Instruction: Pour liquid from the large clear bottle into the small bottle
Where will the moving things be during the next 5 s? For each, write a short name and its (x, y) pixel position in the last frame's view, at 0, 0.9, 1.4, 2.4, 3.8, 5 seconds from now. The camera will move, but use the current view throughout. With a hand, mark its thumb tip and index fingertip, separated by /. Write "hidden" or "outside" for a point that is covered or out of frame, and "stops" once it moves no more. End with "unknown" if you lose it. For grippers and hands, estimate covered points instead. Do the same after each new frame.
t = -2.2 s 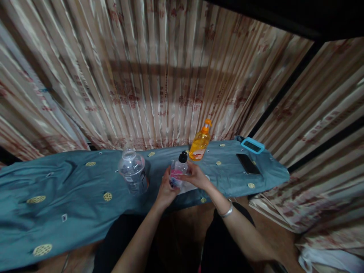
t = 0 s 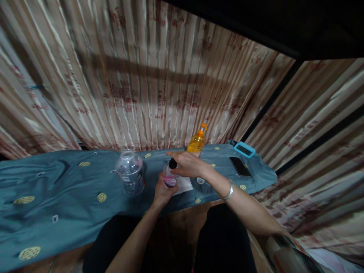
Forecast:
black bottle cap: (172, 164) (172, 162) (181, 168) (193, 175) (194, 174) hidden
large clear bottle with silver and orange label: (131, 173) (131, 173) (131, 173) (131, 173) (131, 173) (191, 206)
left hand: (176, 184)/(167, 173) (176, 184)/(168, 173) (177, 185)/(168, 173) (176, 184)/(167, 171) (139, 177)/(102, 164) (190, 203)/(185, 185)
right hand: (168, 169)/(168, 159) (170, 168)/(172, 163) (168, 167)/(171, 161) (191, 177)/(192, 173) (185, 229)/(183, 214) (215, 235)/(194, 224)

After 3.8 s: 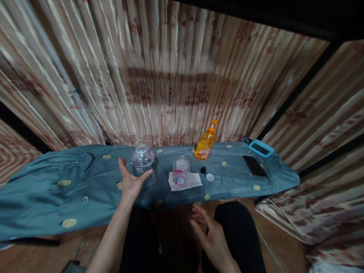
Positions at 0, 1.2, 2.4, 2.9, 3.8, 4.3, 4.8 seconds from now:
large clear bottle with silver and orange label: (144, 165) (199, 198) (212, 190) (216, 194) (222, 195) stops
left hand: (151, 169)/(121, 156) (197, 194)/(193, 178) (185, 173)/(180, 161) (185, 174)/(180, 162) (187, 175)/(181, 161) (188, 171)/(180, 158) (186, 171)/(182, 158)
right hand: (193, 220)/(191, 206) (222, 228)/(201, 216) (234, 211)/(225, 204) (245, 224)/(234, 210) (247, 230)/(242, 213) (248, 234)/(243, 213) (246, 235)/(242, 208)

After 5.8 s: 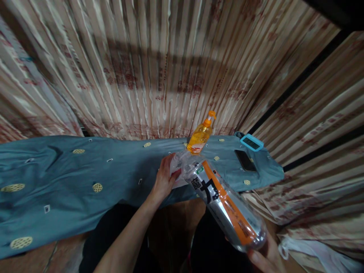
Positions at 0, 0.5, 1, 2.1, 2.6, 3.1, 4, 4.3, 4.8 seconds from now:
large clear bottle with silver and orange label: (224, 203) (227, 204) (228, 204) (231, 203) stops
right hand: (251, 245)/(240, 211) (253, 245)/(244, 209) (247, 245)/(246, 206) (251, 242)/(255, 204) (250, 240)/(257, 202) (251, 241)/(260, 202) (232, 239)/(250, 189) (251, 238)/(260, 201) (248, 243)/(259, 204)

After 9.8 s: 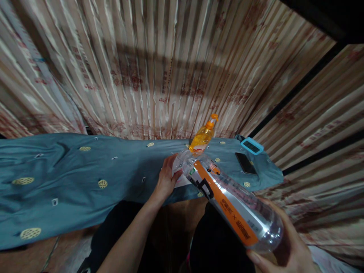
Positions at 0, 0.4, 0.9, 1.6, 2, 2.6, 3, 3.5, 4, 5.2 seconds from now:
large clear bottle with silver and orange label: (230, 202) (230, 202) (230, 202) (230, 202) (230, 201) (225, 202) (222, 205) (220, 207) (223, 208) (224, 206)
right hand: (245, 237)/(258, 203) (246, 235)/(259, 203) (245, 238)/(259, 204) (245, 236)/(259, 203) (245, 236)/(259, 203) (240, 238)/(253, 206) (235, 247)/(249, 206) (237, 251)/(241, 213) (240, 251)/(244, 215) (243, 253)/(251, 219)

